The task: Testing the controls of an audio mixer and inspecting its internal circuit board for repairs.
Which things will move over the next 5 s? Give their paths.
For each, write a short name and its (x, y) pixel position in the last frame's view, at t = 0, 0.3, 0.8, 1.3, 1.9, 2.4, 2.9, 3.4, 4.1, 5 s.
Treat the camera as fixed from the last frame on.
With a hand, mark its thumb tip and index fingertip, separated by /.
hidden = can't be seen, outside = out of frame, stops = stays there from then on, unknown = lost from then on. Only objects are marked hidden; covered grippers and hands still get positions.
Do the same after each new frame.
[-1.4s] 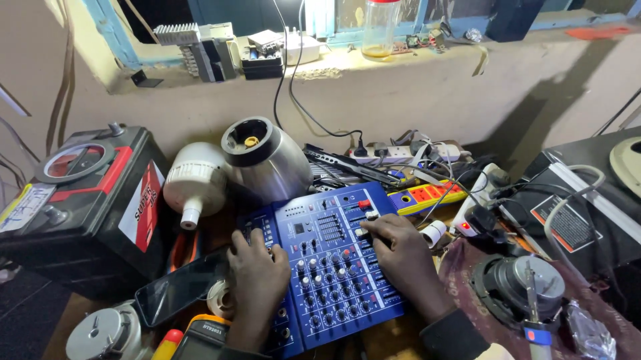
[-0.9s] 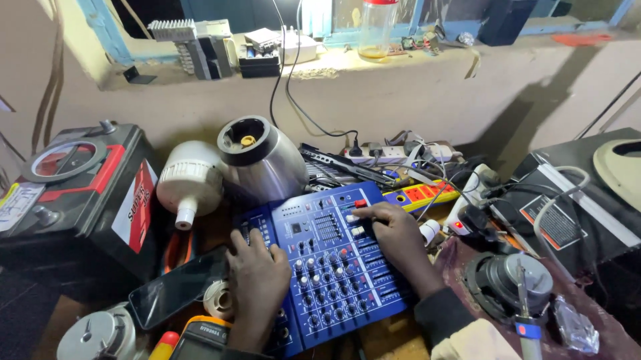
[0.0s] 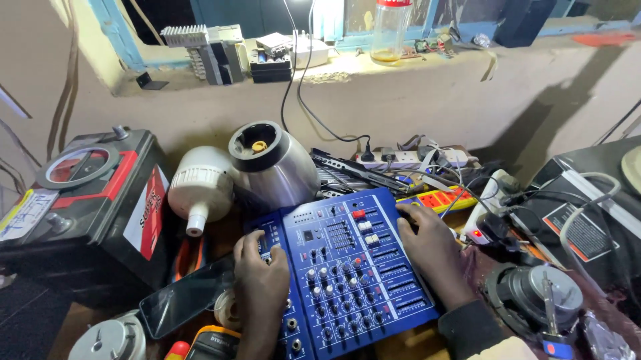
blue audio mixer panel with green circuit boards: (338, 277) (338, 277) (342, 278) (345, 272) (350, 267) (352, 267) (349, 256) (389, 300) (385, 286) (350, 271)
left hand: (274, 246)/(265, 233) (259, 243)/(249, 228) (254, 243)/(257, 233) (240, 241)/(243, 228) (227, 241)/(215, 220) (241, 239)/(242, 222) (236, 225)/(254, 220) (228, 248)/(226, 220) (244, 241)/(253, 225) (239, 257)/(225, 218)
right hand: (401, 219)/(399, 205) (404, 213)/(400, 199) (403, 219)/(403, 207) (417, 207)/(417, 192) (416, 204)/(415, 197) (422, 200)/(416, 199) (474, 191)/(461, 195) (541, 192)/(509, 209) (517, 193)/(487, 204) (443, 193)/(434, 182)

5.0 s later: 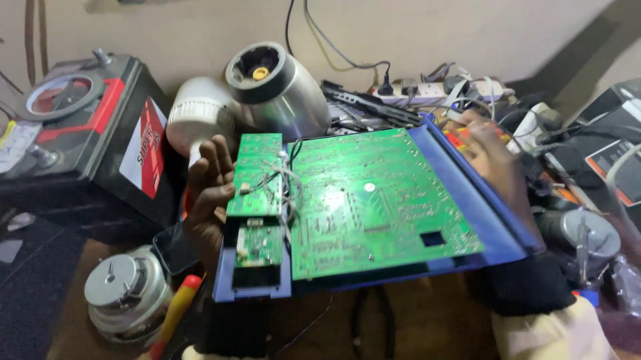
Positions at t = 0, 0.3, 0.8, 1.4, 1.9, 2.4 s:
blue audio mixer panel with green circuit boards: (361, 212) (339, 226) (339, 159) (335, 185) (345, 218) (366, 232)
left hand: (239, 196)/(221, 154) (205, 203)/(192, 157) (217, 171)/(231, 150) (257, 174)/(245, 148) (273, 180)/(273, 177) (301, 188)/(272, 186)
right hand: (473, 127)/(462, 115) (412, 155)/(402, 159) (436, 153)/(430, 152) (434, 158)/(426, 149) (400, 201)/(412, 179) (408, 171)/(423, 184)

